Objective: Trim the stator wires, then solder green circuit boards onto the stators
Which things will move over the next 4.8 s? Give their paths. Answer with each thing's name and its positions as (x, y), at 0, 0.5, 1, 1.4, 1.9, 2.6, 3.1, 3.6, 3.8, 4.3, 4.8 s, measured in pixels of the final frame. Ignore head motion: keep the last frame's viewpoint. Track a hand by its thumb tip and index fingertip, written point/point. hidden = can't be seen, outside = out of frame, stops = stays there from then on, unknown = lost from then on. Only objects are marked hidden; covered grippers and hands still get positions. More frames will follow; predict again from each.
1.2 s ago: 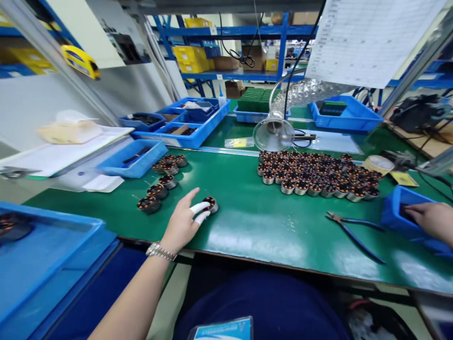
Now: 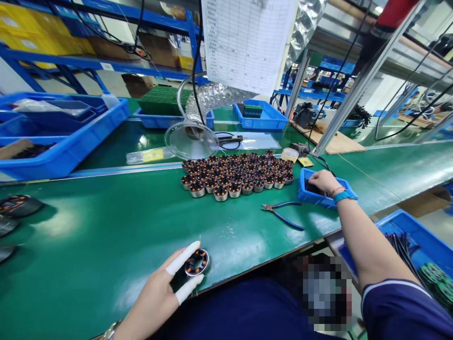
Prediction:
left hand: (198, 274)/(200, 244) (205, 275)/(207, 245) (207, 277)/(206, 245) (206, 277)/(206, 245) (207, 277)/(208, 243) stops
right hand: (307, 180)/(309, 179) (263, 210)/(263, 214) (255, 207)/(254, 210) (253, 208)/(255, 211) (209, 231)/(212, 235) (206, 231)/(209, 236) (206, 231)/(209, 236) (205, 236)/(208, 241) (209, 240)/(207, 243) stops

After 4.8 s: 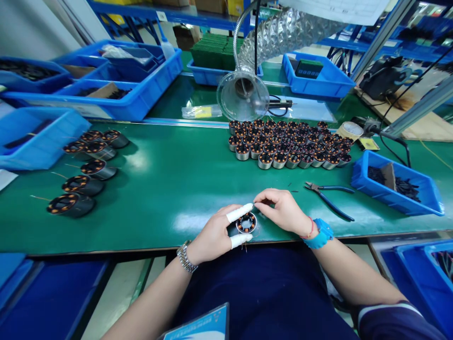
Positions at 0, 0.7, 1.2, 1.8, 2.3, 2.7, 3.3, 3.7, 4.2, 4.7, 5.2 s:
copper-wound stator: (246, 223) (246, 222) (239, 238) (240, 228) (237, 221) (239, 219) (241, 217) (240, 217) (241, 216) stops
left hand: (250, 236)/(254, 206) (249, 235)/(247, 208) (241, 256)/(248, 222) (241, 235)/(249, 216) (244, 233)/(249, 211) (231, 229)/(236, 205) (204, 192)/(206, 192) (229, 221)/(231, 219) (224, 221)/(223, 217) (212, 200)/(208, 200) (245, 219)/(238, 199)
right hand: (256, 205)/(253, 208) (251, 209)/(251, 212) (258, 219)/(252, 210) (254, 216)/(256, 227) (252, 227)/(241, 221) (256, 228)/(249, 207) (238, 230)/(240, 214) (233, 229)/(242, 216) (234, 232)/(245, 210) (237, 227)/(245, 216) (291, 205)/(299, 183)

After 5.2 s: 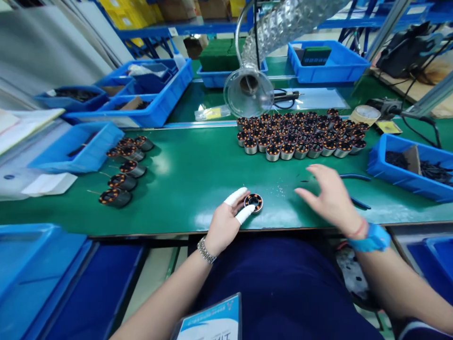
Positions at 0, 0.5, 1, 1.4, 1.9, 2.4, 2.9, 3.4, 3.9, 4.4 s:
blue-handled cutting pliers: (348, 190) (340, 177) (285, 190) (278, 191) (277, 190) (278, 190) (285, 188) (269, 193) (268, 191) (287, 185)
left hand: (255, 206)/(247, 190) (255, 199)/(252, 185) (258, 186)/(257, 186) (258, 186)/(257, 186) (258, 187)/(257, 186) (258, 187)/(257, 186) (257, 195)/(254, 183) (249, 189)/(248, 189) (249, 189)/(248, 190) (247, 199)/(243, 192)
right hand: (299, 193)/(306, 171) (339, 184)/(345, 171) (290, 202)/(289, 184) (283, 202)/(282, 185) (283, 202)/(282, 187) (283, 202)/(283, 186) (289, 197)/(290, 182) (274, 203)/(275, 185) (273, 202)/(275, 186) (290, 196)/(292, 179)

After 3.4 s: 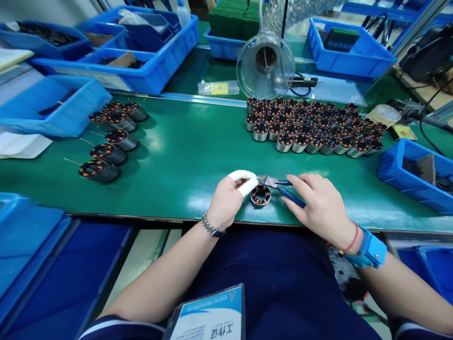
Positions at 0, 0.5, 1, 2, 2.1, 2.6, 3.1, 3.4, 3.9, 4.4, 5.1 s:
copper-wound stator: (260, 195) (260, 196) (260, 196) (259, 197) (260, 197) (262, 195) (272, 180) (272, 172) (275, 139) stops
copper-wound stator: (99, 171) (99, 171) (99, 171) (99, 171) (99, 171) (99, 171) (99, 171) (99, 171) (99, 171) (99, 171) (161, 187)
blue-handled cutting pliers: (282, 187) (280, 185) (301, 181) (275, 192) (275, 192) (302, 192) (309, 199) (347, 180) (359, 175) (368, 180) (368, 180)
left hand: (259, 180)/(258, 181) (259, 181)/(258, 182) (257, 191)/(252, 182) (255, 188)/(253, 188) (256, 188)/(254, 188) (266, 208)/(259, 184) (251, 193)/(272, 192) (258, 180)/(263, 164) (275, 152)/(263, 138) (173, 175)/(153, 161) (171, 192)/(163, 186)
right hand: (286, 199)/(288, 179) (284, 198)/(287, 180) (302, 193)/(306, 175) (281, 203)/(282, 186) (280, 204)/(281, 186) (308, 201)/(308, 183) (312, 207)/(306, 189) (343, 190)/(348, 173) (345, 183)/(345, 174) (317, 177)/(314, 181) (325, 174)/(324, 175)

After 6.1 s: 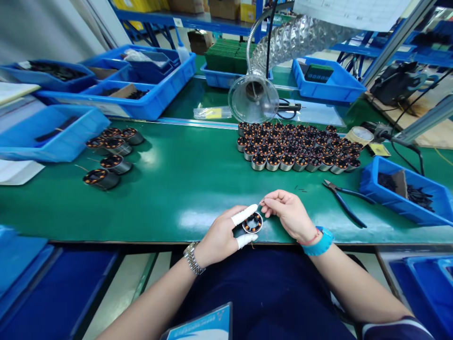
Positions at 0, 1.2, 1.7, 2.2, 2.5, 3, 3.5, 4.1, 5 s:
left hand: (255, 235)/(260, 207) (255, 235)/(260, 209) (255, 236)/(260, 209) (255, 236)/(259, 209) (253, 235)/(251, 204) (253, 235)/(251, 206) (255, 250)/(256, 217) (255, 234)/(257, 212) (241, 228)/(245, 204)
right hand: (264, 200)/(265, 202) (260, 207)/(260, 209) (262, 207)/(260, 210) (263, 206)/(260, 210) (264, 208)/(259, 207) (258, 208)/(258, 214) (267, 214)/(262, 212) (263, 213)/(265, 223) (267, 229)/(262, 207)

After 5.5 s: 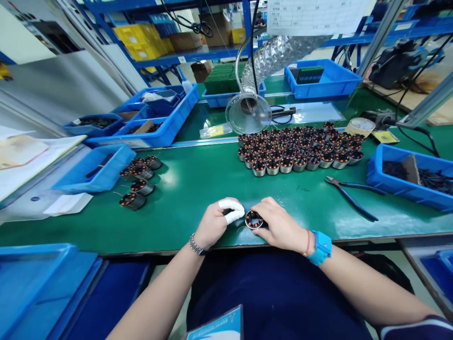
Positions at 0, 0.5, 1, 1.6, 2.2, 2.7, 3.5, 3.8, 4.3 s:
left hand: (245, 213)/(243, 214) (240, 221)/(242, 215) (228, 202)/(226, 202) (244, 231)/(241, 225) (249, 222)/(248, 222) (217, 201)/(214, 199) (261, 224)/(262, 206) stops
right hand: (254, 230)/(251, 217) (249, 232)/(254, 217) (249, 229)/(257, 220) (254, 229)/(255, 214) (250, 228)/(256, 219) (250, 229)/(258, 219) (264, 202)/(263, 210) (267, 195)/(267, 202) (339, 192)/(349, 179)

